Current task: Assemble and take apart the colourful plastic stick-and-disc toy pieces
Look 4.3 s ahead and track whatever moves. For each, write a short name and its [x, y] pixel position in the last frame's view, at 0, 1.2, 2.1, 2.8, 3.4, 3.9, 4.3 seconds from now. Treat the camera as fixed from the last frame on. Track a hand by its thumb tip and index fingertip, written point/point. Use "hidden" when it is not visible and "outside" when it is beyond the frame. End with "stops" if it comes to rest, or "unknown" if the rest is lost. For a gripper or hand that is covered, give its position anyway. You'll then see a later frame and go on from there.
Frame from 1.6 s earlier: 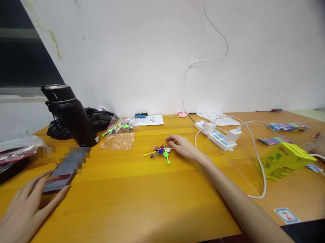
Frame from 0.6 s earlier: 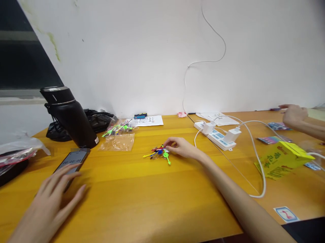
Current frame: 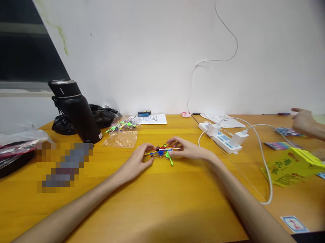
red plastic arrow stick: [161, 148] [156, 149] [154, 149] [157, 143] [155, 143] [152, 143] [151, 145]
red plastic disc: [157, 149] [157, 149] [154, 149] [158, 142] [156, 143] [153, 146] [150, 146]
blue stick-and-disc toy: [161, 153] [154, 154] [154, 155] stops
yellow stick-and-disc toy: [153, 153] [149, 153] [148, 154] [147, 157] stops
left hand: [154, 158]/[156, 149] [147, 153]/[149, 151] [145, 154]/[148, 151] [145, 153]/[147, 148] [149, 149]/[147, 142] [151, 149]/[152, 146] [151, 150]/[151, 147]
right hand: [170, 155]/[167, 146] [167, 151]/[165, 150] [165, 147]/[158, 146] [165, 146]/[161, 145] [162, 145]/[159, 145] [156, 153]/[155, 152] [154, 154]/[153, 145]

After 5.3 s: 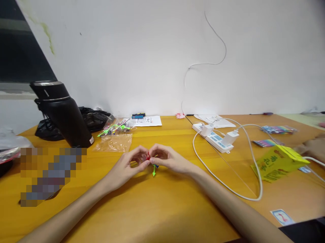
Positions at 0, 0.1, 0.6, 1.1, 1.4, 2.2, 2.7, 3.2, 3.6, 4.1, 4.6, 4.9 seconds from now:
red plastic arrow stick: [149, 156] [149, 156] [149, 162] [151, 156] [157, 142] [152, 135] stops
red plastic disc: [148, 157] [148, 158] [148, 163] [145, 157] [144, 147] [140, 144] [139, 144] [151, 145] [175, 133] [177, 136] stops
left hand: [152, 160]/[152, 159] [152, 162]/[151, 161] [148, 168]/[149, 167] [145, 160]/[149, 159] [146, 153]/[148, 149] [141, 145]/[141, 143] [139, 143]/[140, 144] [142, 147]/[144, 146] [144, 150]/[144, 149] [145, 152]/[146, 149] [145, 153]/[146, 152] [144, 153]/[146, 156]
right hand: [152, 160]/[151, 157] [152, 162]/[152, 160] [150, 165]/[149, 164] [154, 159]/[153, 159] [158, 146]/[155, 141] [154, 134]/[153, 135] [153, 133]/[151, 132] [150, 150]/[150, 146] [174, 135]/[172, 132] [174, 140]/[170, 133] [158, 158]/[154, 156] [158, 155]/[154, 156]

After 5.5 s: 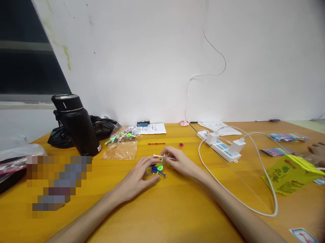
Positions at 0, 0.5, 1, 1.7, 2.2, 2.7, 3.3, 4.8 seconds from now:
white plastic arrow stick: [159, 157] [160, 155] [165, 151] [156, 158] [154, 160] [155, 164] [158, 154] [154, 146]
white plastic disc: [163, 158] [163, 159] [162, 153] [154, 160] [154, 163] [153, 166] hidden [147, 153]
green plastic arrow stick: [159, 167] [159, 165] [157, 176] stops
green plastic disc: [160, 167] [157, 171] [157, 176] stops
blue stick-and-disc toy: [155, 170] [153, 174] [150, 180] stops
yellow stick-and-disc toy: [149, 170] hidden hidden hidden hidden hidden [143, 174] [143, 174]
left hand: [160, 177]/[162, 164] [155, 178]/[164, 172] [156, 174]/[159, 172] [155, 164]/[158, 158] [155, 163]/[155, 166] [153, 164]/[155, 172] [145, 154]/[143, 156] [144, 153]/[145, 148]
right hand: [163, 158]/[162, 158] [164, 156]/[163, 157] [164, 152]/[164, 151] [158, 164]/[154, 158] [156, 165]/[154, 160] [155, 167]/[153, 166] [160, 155]/[158, 154] [146, 159]/[145, 150]

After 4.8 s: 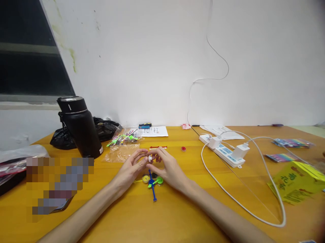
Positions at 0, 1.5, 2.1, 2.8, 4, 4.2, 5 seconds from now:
white plastic disc: [151, 158] [189, 153] stops
green plastic arrow stick: [156, 182] [156, 182] [161, 183] [164, 176] [155, 167] [157, 169] [160, 168]
green plastic disc: [159, 180] [159, 180] [159, 181] [165, 174] [155, 168] [154, 168] [149, 168]
blue stick-and-disc toy: [152, 183] [152, 183] [153, 185] [151, 192] stops
left hand: [147, 158]/[147, 152] [153, 170]/[154, 166] [155, 172]/[157, 169] [160, 180]/[162, 173] [156, 168]/[156, 174] [157, 171]/[155, 176] [152, 170]/[152, 177]
right hand: [149, 163]/[147, 154] [187, 152]/[191, 150] [161, 186]/[159, 180] [167, 175]/[163, 173] [160, 172]/[153, 166] [159, 172]/[156, 169] [161, 172]/[157, 170]

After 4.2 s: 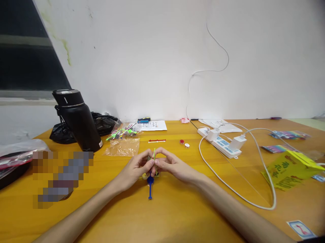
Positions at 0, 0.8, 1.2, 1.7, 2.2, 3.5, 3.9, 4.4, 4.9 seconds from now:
green plastic arrow stick: [154, 157] [158, 157] [155, 152] [155, 150] [157, 142] stops
green plastic disc: [152, 158] [147, 158] [141, 154] [137, 153] hidden [149, 153] [162, 149] [190, 141] [190, 141]
left hand: [155, 161]/[153, 166] [150, 160]/[150, 167] [148, 152]/[147, 155] [147, 148]/[143, 153] [146, 151]/[145, 154] [150, 152]/[154, 153] [149, 152]/[156, 154] [152, 163]/[156, 163] [156, 169]/[158, 168]
right hand: [157, 161]/[154, 159] [159, 161]/[155, 160] [160, 154]/[156, 153] [161, 152]/[160, 151] [166, 143]/[165, 144] [150, 157]/[147, 152] [165, 150]/[165, 147] [190, 142]/[189, 139] [162, 166]/[158, 165]

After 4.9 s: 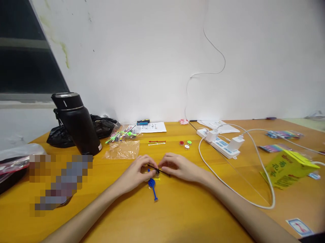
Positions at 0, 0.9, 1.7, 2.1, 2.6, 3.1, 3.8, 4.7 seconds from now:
black plastic arrow stick: [157, 169] [162, 167] [161, 174] [162, 171] [165, 151] [163, 150] [159, 146] [155, 144]
black plastic disc: [156, 173] [160, 167] [158, 174] [150, 170] [140, 153] [138, 152] hidden [146, 152]
left hand: [157, 172]/[158, 171] [161, 168]/[162, 167] [160, 173]/[159, 177] [156, 171]/[155, 177] [147, 154]/[147, 157] [145, 153]/[146, 155] [145, 153]/[145, 156] [147, 154]/[147, 152]
right hand: [163, 168]/[159, 168] [162, 168]/[160, 164] [161, 170]/[161, 171] [163, 169]/[161, 172] [166, 151]/[165, 151] [165, 153]/[165, 151] [164, 147]/[163, 148] [159, 143]/[157, 141]

